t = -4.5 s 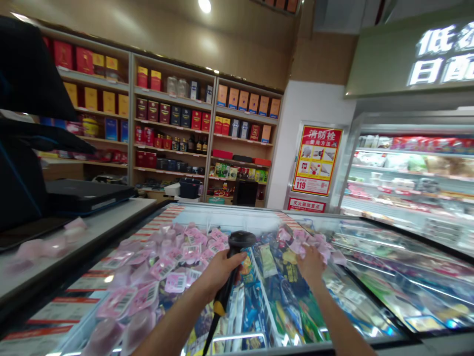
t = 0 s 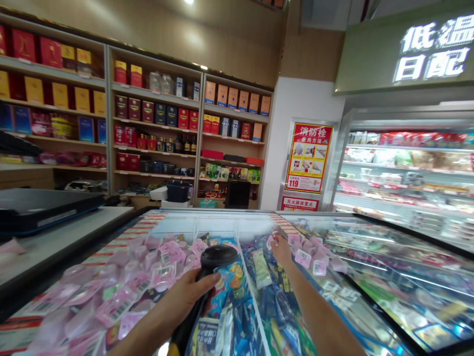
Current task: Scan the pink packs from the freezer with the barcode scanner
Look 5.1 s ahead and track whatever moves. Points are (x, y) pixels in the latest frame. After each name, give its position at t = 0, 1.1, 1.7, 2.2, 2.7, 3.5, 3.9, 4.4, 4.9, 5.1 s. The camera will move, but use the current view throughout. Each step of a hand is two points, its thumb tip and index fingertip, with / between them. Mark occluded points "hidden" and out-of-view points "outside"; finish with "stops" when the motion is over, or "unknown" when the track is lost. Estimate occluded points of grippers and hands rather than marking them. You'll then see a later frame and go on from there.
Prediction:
black and yellow barcode scanner: (207, 283) (198, 304) (218, 302) (201, 312) (189, 307) (244, 298) (247, 294) (213, 300) (223, 293) (237, 287)
small pink pack: (272, 242) (242, 258) hidden hidden hidden hidden hidden hidden hidden hidden
small pink pack: hidden hidden hidden (256, 263) (232, 270) hidden hidden hidden hidden hidden
small pink pack: hidden hidden hidden hidden hidden hidden (283, 262) (249, 267) hidden hidden
left hand: (222, 272)/(214, 287) (218, 288)/(210, 311) (239, 292)/(230, 312) (223, 296)/(214, 320) (210, 292)/(203, 314) (265, 289)/(254, 305) (266, 287)/(256, 300) (234, 288)/(226, 310) (243, 280)/(235, 304) (255, 277)/(248, 296)
right hand: (274, 242)/(273, 239) (243, 257)/(241, 252) (301, 259)/(299, 255) (266, 260)/(260, 258) (235, 262)/(229, 261) (320, 267)/(316, 256) (290, 262)/(289, 263) (256, 267)/(256, 269) unknown

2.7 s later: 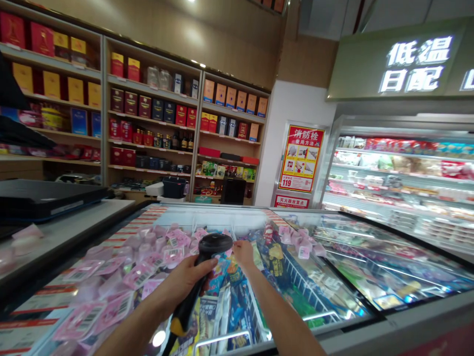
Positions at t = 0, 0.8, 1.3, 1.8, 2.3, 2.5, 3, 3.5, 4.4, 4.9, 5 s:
black and yellow barcode scanner: (203, 268) (243, 264) (245, 262) (221, 264) (228, 260) (238, 257) (232, 257) (218, 267) (224, 256) (234, 246) (232, 246)
small pink pack: hidden hidden (274, 248) (245, 251) hidden hidden hidden hidden hidden hidden hidden
small pink pack: hidden hidden hidden hidden (287, 230) (287, 230) (275, 236) (256, 242) (242, 248) hidden hidden
left hand: (219, 257)/(213, 273) (259, 257)/(250, 269) (260, 256)/(252, 267) (236, 256)/(230, 272) (242, 251)/(237, 268) (251, 250)/(246, 265) (246, 250)/(240, 265) (233, 257)/(226, 275) (239, 249)/(231, 262) (247, 241)/(240, 254) (247, 241)/(240, 254)
right hand: (233, 247)/(228, 247) (304, 252)/(301, 243) (280, 247)/(278, 249) (250, 251)/(251, 252) unknown

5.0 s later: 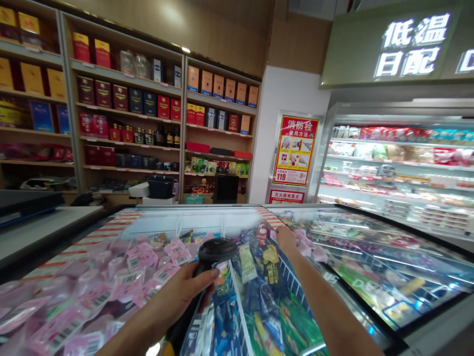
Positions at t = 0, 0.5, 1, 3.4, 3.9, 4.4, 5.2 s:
black and yellow barcode scanner: (201, 277) (181, 309) (174, 317) (136, 349) outside outside outside
small pink pack: (274, 234) (247, 249) (241, 250) hidden hidden hidden hidden
small pink pack: hidden hidden hidden (269, 259) (269, 259) (253, 260) (227, 261)
left hand: (222, 267)/(213, 287) (204, 298)/(192, 320) (199, 303)/(186, 325) (170, 332)/outside (160, 353)/outside outside outside
right hand: (280, 233)/(275, 234) (254, 242)/(249, 242) (249, 242)/(244, 239) (298, 251)/(296, 242) unknown

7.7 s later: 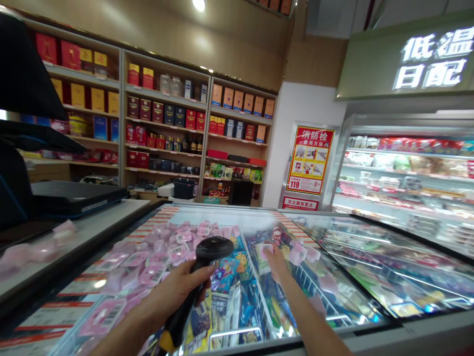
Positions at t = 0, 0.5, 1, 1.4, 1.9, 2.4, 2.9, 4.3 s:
black and yellow barcode scanner: (200, 273) (201, 270) (191, 274) (202, 275) (211, 276) (210, 277) (202, 271) (215, 266)
small pink pack: (264, 251) (251, 249) hidden hidden hidden hidden hidden hidden
small pink pack: (317, 307) (317, 307) (317, 307) (302, 291) (286, 276) (274, 261) (251, 242) hidden
left hand: (217, 264)/(209, 281) (218, 263)/(209, 280) (208, 263)/(201, 279) (220, 269)/(210, 285) (227, 270)/(218, 284) (226, 268)/(218, 285) (220, 263)/(211, 279) (231, 257)/(223, 269)
right hand: (266, 252)/(264, 245) (251, 251)/(250, 241) unknown

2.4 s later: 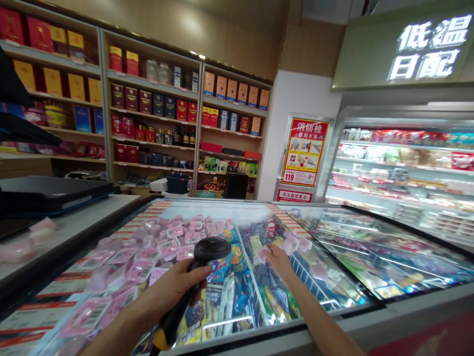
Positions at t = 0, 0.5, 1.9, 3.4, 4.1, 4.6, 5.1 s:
black and yellow barcode scanner: (197, 273) (188, 267) (203, 261) (216, 256) (213, 261) (212, 258) (200, 257)
small pink pack: (264, 254) (239, 236) hidden hidden hidden hidden hidden
small pink pack: hidden hidden (250, 233) (248, 243) (248, 243) (248, 243) (240, 242)
left hand: (214, 263)/(206, 280) (208, 258)/(198, 275) (220, 251)/(212, 264) (233, 249)/(224, 262) (230, 254)/(221, 267) (231, 251)/(222, 268) (216, 248)/(210, 261)
right hand: (264, 252)/(263, 249) (251, 232)/(245, 237) (258, 230)/(256, 229) (280, 234)/(279, 225) (258, 232)/(258, 231) (256, 229)/(256, 228) (246, 228)/(247, 226)

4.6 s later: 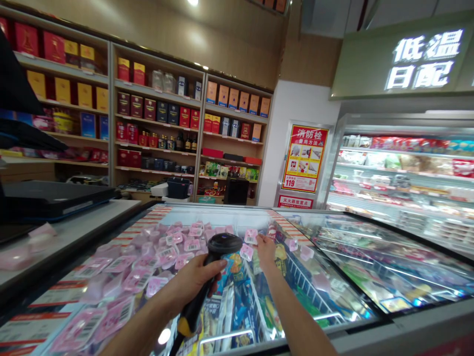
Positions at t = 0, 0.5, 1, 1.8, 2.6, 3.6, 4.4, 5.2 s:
black and yellow barcode scanner: (211, 267) (199, 265) (205, 263) (202, 269) (200, 272) (217, 267) (197, 274) (200, 268)
small pink pack: (293, 244) (293, 244) (293, 244) hidden (244, 239) hidden hidden hidden
small pink pack: (307, 253) (307, 253) (307, 253) (307, 253) (307, 253) hidden (241, 242) (241, 241)
left hand: (230, 260)/(221, 277) (216, 257)/(209, 270) (221, 256)/(214, 271) (219, 262)/(212, 275) (219, 261)/(210, 277) (233, 260)/(225, 275) (215, 266)/(206, 279) (216, 259)/(209, 274)
right hand: (256, 236)/(256, 236) (246, 236)/(247, 232) (246, 232)/(246, 228) (288, 242)/(285, 240) (252, 238)/(244, 239) (297, 248)/(297, 247) (243, 247)/(246, 229) (243, 249)/(245, 234)

